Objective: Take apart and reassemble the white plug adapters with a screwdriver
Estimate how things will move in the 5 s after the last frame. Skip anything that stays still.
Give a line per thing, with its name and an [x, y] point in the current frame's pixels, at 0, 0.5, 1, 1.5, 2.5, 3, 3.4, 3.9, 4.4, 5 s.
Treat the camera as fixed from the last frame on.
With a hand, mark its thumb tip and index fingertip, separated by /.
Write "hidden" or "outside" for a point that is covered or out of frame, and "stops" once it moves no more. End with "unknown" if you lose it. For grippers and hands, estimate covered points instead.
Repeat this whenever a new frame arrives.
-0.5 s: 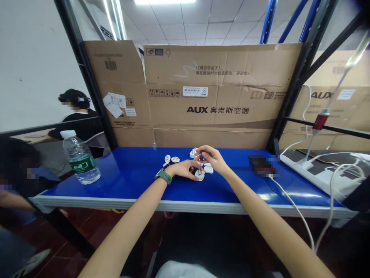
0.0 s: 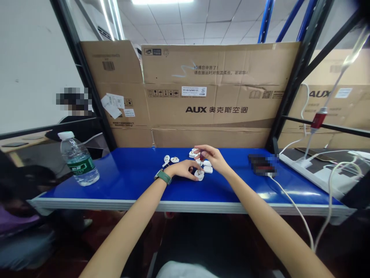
small red-handled screwdriver: [201, 160] [201, 159] [200, 160] [202, 154] [203, 156] [203, 155] [206, 154] hidden hidden hidden
left hand: [198, 181]/[204, 173] [198, 181]/[204, 173] [198, 182]/[203, 173] [196, 185]/[201, 172] [199, 177]/[201, 174] [199, 174]/[200, 174] [196, 160]/[197, 160] [178, 160]/[178, 161] [176, 161]/[178, 162] [191, 161]/[194, 161]
right hand: [201, 153]/[195, 148] [202, 152]/[195, 145] [200, 155]/[196, 148] [205, 150]/[203, 146] [203, 156]/[199, 157] [202, 155]/[199, 156] [206, 152]/[201, 150] [213, 160]/[207, 157] [213, 161]/[207, 159] [208, 161]/[202, 160]

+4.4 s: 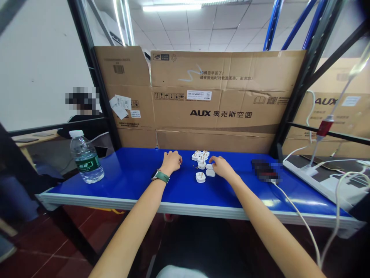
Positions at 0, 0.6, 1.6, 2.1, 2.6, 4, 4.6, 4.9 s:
small red-handled screwdriver: hidden hidden hidden hidden hidden [219, 156] [213, 166] [208, 165]
white plug adapter body: [201, 177] [201, 177] [198, 160] [195, 161] [183, 163] hidden [179, 162] [179, 162]
white plug adapter body: [201, 164] [201, 164] [201, 164] [201, 164] [201, 164] [202, 176] stops
white plug adapter cover: hidden hidden [202, 162] [203, 160] [214, 158] [214, 162] hidden hidden
left hand: [179, 163]/[181, 164] [193, 164]/[197, 163] [200, 167]/[200, 157] [198, 167]/[197, 157] [184, 164]/[184, 162] [198, 175]/[203, 173] [201, 184]/[205, 175] [196, 181]/[206, 175]
right hand: [215, 165]/[210, 162] [211, 164]/[205, 163] [201, 168]/[201, 161] [205, 163]/[206, 157] [212, 160]/[213, 156] [218, 152]/[218, 152] [218, 143]/[220, 155] [215, 147]/[220, 157]

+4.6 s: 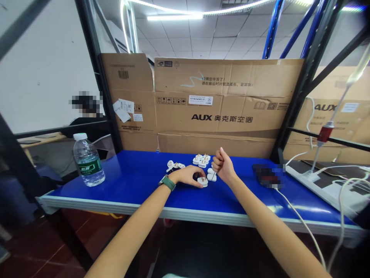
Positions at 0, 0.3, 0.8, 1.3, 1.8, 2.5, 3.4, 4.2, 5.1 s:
small red-handled screwdriver: [215, 171] [210, 170] [207, 168] [206, 168] [206, 166] stops
right hand: [220, 148]/[222, 160] [217, 151]/[222, 161] [210, 154]/[212, 161] [209, 154]/[208, 160] [208, 156]/[202, 158] [208, 156]/[207, 160] [208, 156]/[203, 160] [205, 160]/[202, 150] [205, 160]/[201, 156]

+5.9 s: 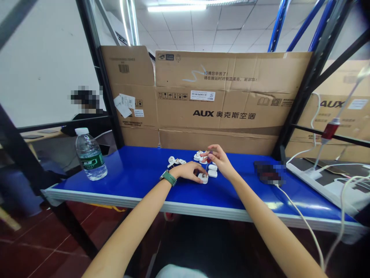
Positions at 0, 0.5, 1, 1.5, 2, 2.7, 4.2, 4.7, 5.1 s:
left hand: [202, 184]/[207, 177] [202, 184]/[207, 177] [203, 184]/[207, 177] [201, 184]/[204, 176] [202, 185]/[202, 171] [202, 185]/[202, 170] [198, 182]/[199, 170] [195, 165]/[197, 165] [195, 166]/[198, 166]
right hand: [208, 154]/[209, 151] [211, 154]/[206, 153] [209, 156]/[206, 149] [207, 162]/[205, 165] [203, 175]/[203, 174] [203, 174]/[203, 174] [204, 166]/[203, 166] [206, 174]/[208, 171] [209, 173]/[208, 172]

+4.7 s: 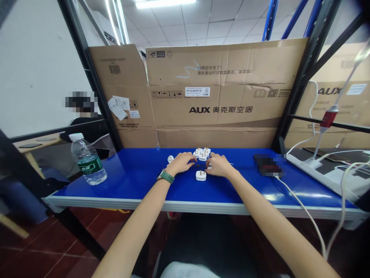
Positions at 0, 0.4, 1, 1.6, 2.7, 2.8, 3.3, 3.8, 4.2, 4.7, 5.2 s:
left hand: [194, 163]/[197, 162] [195, 164]/[198, 163] [199, 168]/[203, 167] [198, 168]/[204, 168] [195, 162]/[199, 163] [194, 162]/[199, 163] [195, 162]/[199, 163] [196, 164]/[199, 164] [197, 166]/[201, 166] [201, 163]/[203, 164] [202, 180]/[206, 174]
right hand: [206, 171]/[208, 168] [208, 170]/[208, 168] [205, 164]/[204, 164] [212, 161]/[205, 160] [212, 163]/[209, 165] [215, 164]/[211, 166] [211, 167]/[209, 167] [202, 159]/[202, 159] [203, 168]/[205, 165] [210, 173]/[208, 169] [210, 155]/[203, 152]

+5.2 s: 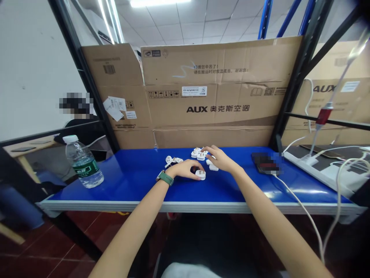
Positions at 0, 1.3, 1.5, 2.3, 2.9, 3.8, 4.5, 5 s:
white plug adapter body: [200, 175] [194, 159] [188, 160] [184, 161] hidden hidden hidden hidden
white plug adapter body: hidden hidden [203, 152] [203, 152] [203, 152] [202, 171] stops
left hand: [201, 180]/[205, 174] [198, 164]/[196, 158] [192, 163]/[190, 159] [186, 164]/[186, 159] [193, 160]/[198, 160] [203, 177]/[205, 169] stops
right hand: [208, 155]/[202, 152] [205, 158]/[202, 151] [210, 160]/[210, 154] [200, 157]/[201, 154] [204, 168]/[203, 166] [202, 142]/[204, 151] [203, 143]/[204, 152] [202, 145]/[201, 152]

